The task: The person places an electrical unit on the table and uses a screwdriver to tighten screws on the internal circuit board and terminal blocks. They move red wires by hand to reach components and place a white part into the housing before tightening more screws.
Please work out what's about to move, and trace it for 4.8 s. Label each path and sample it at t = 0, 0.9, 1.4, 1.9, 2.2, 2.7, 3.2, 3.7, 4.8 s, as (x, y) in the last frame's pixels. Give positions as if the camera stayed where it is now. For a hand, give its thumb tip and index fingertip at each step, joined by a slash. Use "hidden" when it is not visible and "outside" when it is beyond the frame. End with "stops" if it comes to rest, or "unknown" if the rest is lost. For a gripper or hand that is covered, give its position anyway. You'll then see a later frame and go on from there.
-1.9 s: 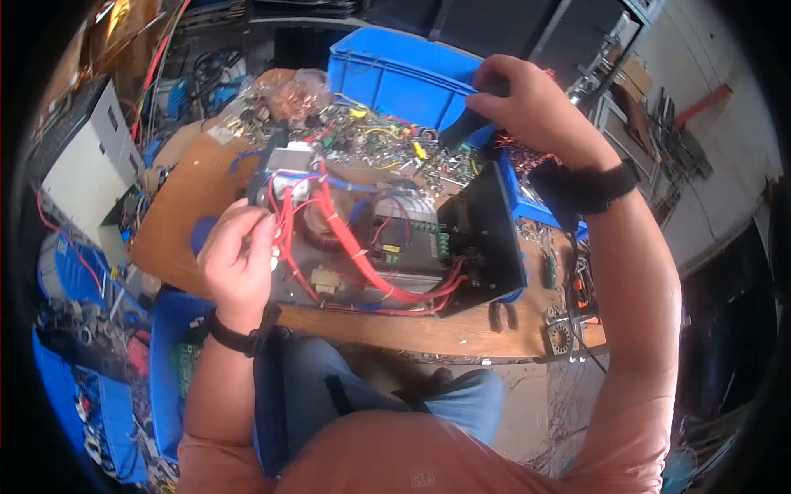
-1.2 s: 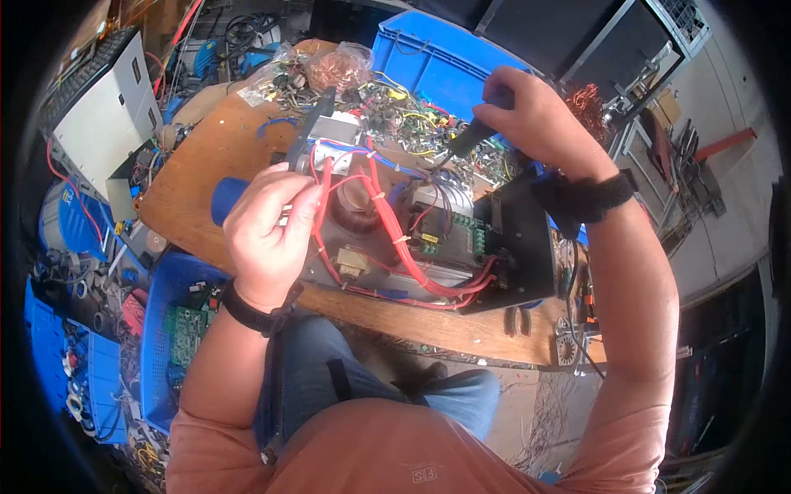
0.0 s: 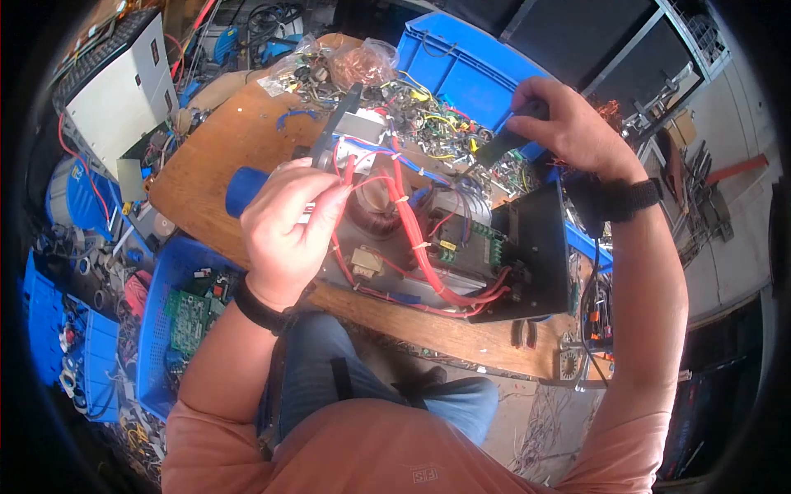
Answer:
left hand: (344, 189)/(334, 183) (344, 188)/(336, 181) (336, 189)/(334, 180) (329, 188)/(331, 181) (327, 189)/(331, 182) (339, 189)/(338, 182) stops
right hand: (516, 121)/(521, 111) (513, 110)/(530, 110) (502, 111)/(524, 112) (511, 117)/(515, 120) (493, 123)/(504, 118) (496, 109)/(509, 110) (494, 110)/(499, 105) (508, 129)/(500, 104) (513, 120)/(516, 104)

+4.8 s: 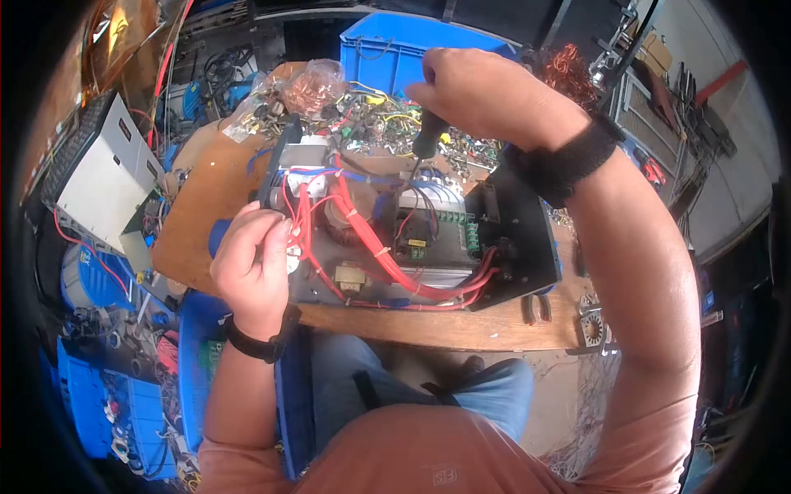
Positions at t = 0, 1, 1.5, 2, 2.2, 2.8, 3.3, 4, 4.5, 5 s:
right hand: (429, 101)/(435, 83) (418, 111)/(413, 82) (414, 102)/(432, 92) (437, 111)/(438, 96) (435, 110)/(443, 100) (442, 113)/(437, 79) (418, 105)/(425, 82) (415, 98)/(443, 77) (431, 110)/(450, 84) (437, 109)/(443, 78)

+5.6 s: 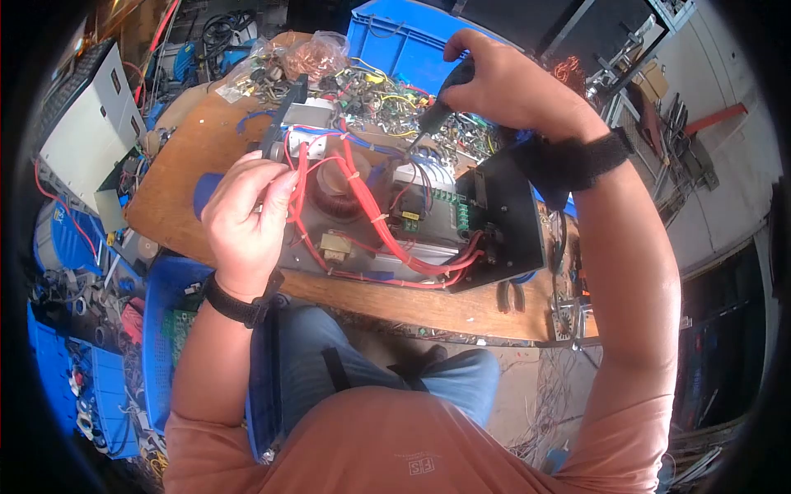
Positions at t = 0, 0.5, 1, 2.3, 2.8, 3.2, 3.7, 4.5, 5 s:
green-handled screwdriver: (436, 114) (446, 110) (441, 108) (511, 129) (513, 137) (511, 139) (506, 135) (504, 137) (504, 143)
left hand: (292, 174)/(284, 170) (293, 173)/(285, 169) (292, 173)/(284, 169) (277, 175)/(277, 170) stops
right hand: (452, 80)/(447, 59) (456, 77)/(468, 59) (445, 83)/(454, 57) (518, 107)/(530, 91) (520, 115)/(528, 100) (520, 117)/(526, 101) (510, 113)/(518, 96) (505, 112)/(517, 96) (507, 112)/(511, 100)

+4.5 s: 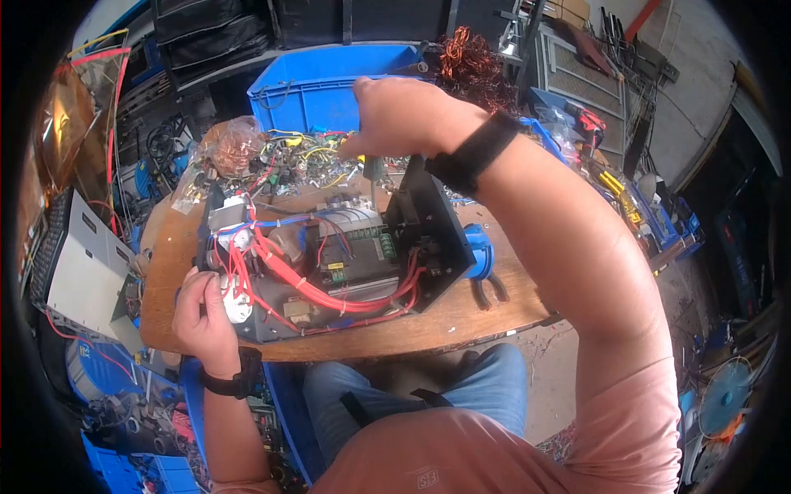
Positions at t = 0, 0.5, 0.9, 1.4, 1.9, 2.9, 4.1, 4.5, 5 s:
right hand: (357, 142)/(372, 115) (356, 143)/(365, 124) (372, 138)/(373, 119) (356, 148)/(362, 125) (366, 143)/(375, 113) (357, 145)/(369, 115) (398, 134)/(384, 112) (396, 144)/(384, 124) (402, 140)/(390, 124)

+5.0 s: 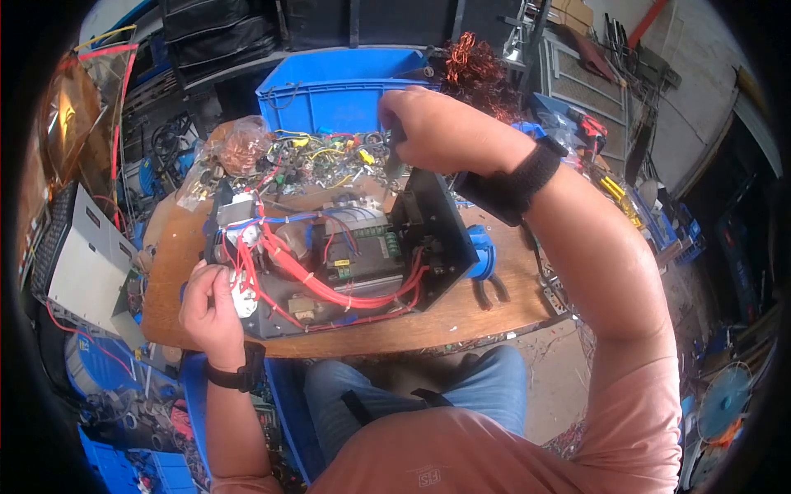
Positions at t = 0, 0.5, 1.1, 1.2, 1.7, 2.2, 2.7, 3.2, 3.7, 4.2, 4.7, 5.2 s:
green-handled screwdriver: (395, 161) (463, 146) (568, 316) (571, 317) (571, 326) (568, 328) (573, 325) (568, 326) (498, 293) (340, 209) (300, 192) (304, 195)
left hand: (220, 273)/(217, 270) (220, 277)/(219, 270) (357, 205)/(354, 200) (372, 200)/(368, 197) (384, 191)/(377, 190) (385, 198)/(382, 194) (367, 102)/(360, 96) (246, 214)/(238, 202) (206, 304)/(203, 282) (205, 289)/(205, 265) (204, 282)/(210, 271) (213, 289)/(225, 287)
right hand: (410, 142)/(398, 126) (502, 168)/(511, 131) (590, 343)/(603, 324) (592, 345)/(604, 326) (592, 348)/(602, 331) (590, 349)/(599, 330) (594, 345)/(602, 328) (604, 340)/(609, 317) (551, 302)/(567, 260) (363, 195)/(360, 145) (312, 184)/(302, 152) (315, 202)/(314, 156)

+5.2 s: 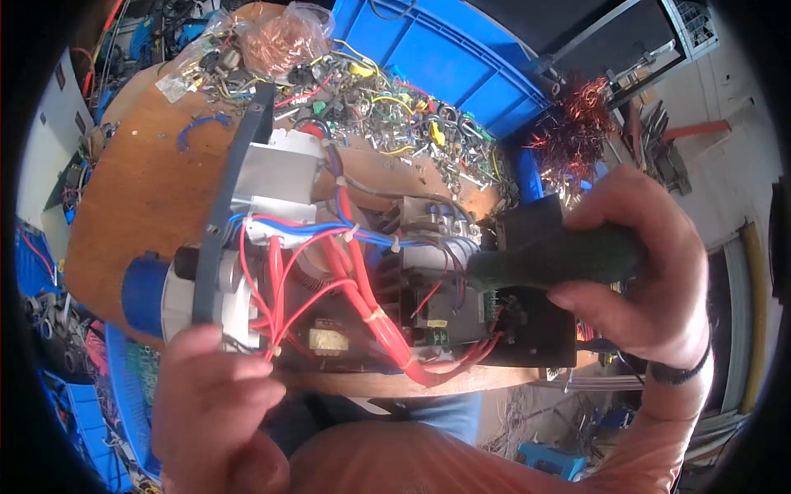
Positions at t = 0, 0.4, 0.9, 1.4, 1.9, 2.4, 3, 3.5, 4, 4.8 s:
green-handled screwdriver: (517, 266) (505, 254) (499, 260) (511, 260) (518, 273) (518, 289) (551, 263) (567, 293) (548, 309) (527, 323)
left hand: (272, 442)/(265, 389) (272, 459)/(270, 395) outside/(266, 396) (266, 463)/(260, 396) (297, 457)/(269, 402) (307, 448)/(273, 401) (289, 421)/(266, 386) (274, 412)/(259, 380) (259, 404)/(258, 371) (304, 413)/(270, 404)
right hand: (553, 307)/(587, 223) (540, 322)/(580, 219) (529, 323)/(571, 249) (523, 304)/(561, 217) (541, 285)/(570, 243) (534, 309)/(566, 266) (537, 292)/(564, 241) (566, 326)/(564, 261) (565, 293)/(579, 238) (566, 314)/(565, 247)

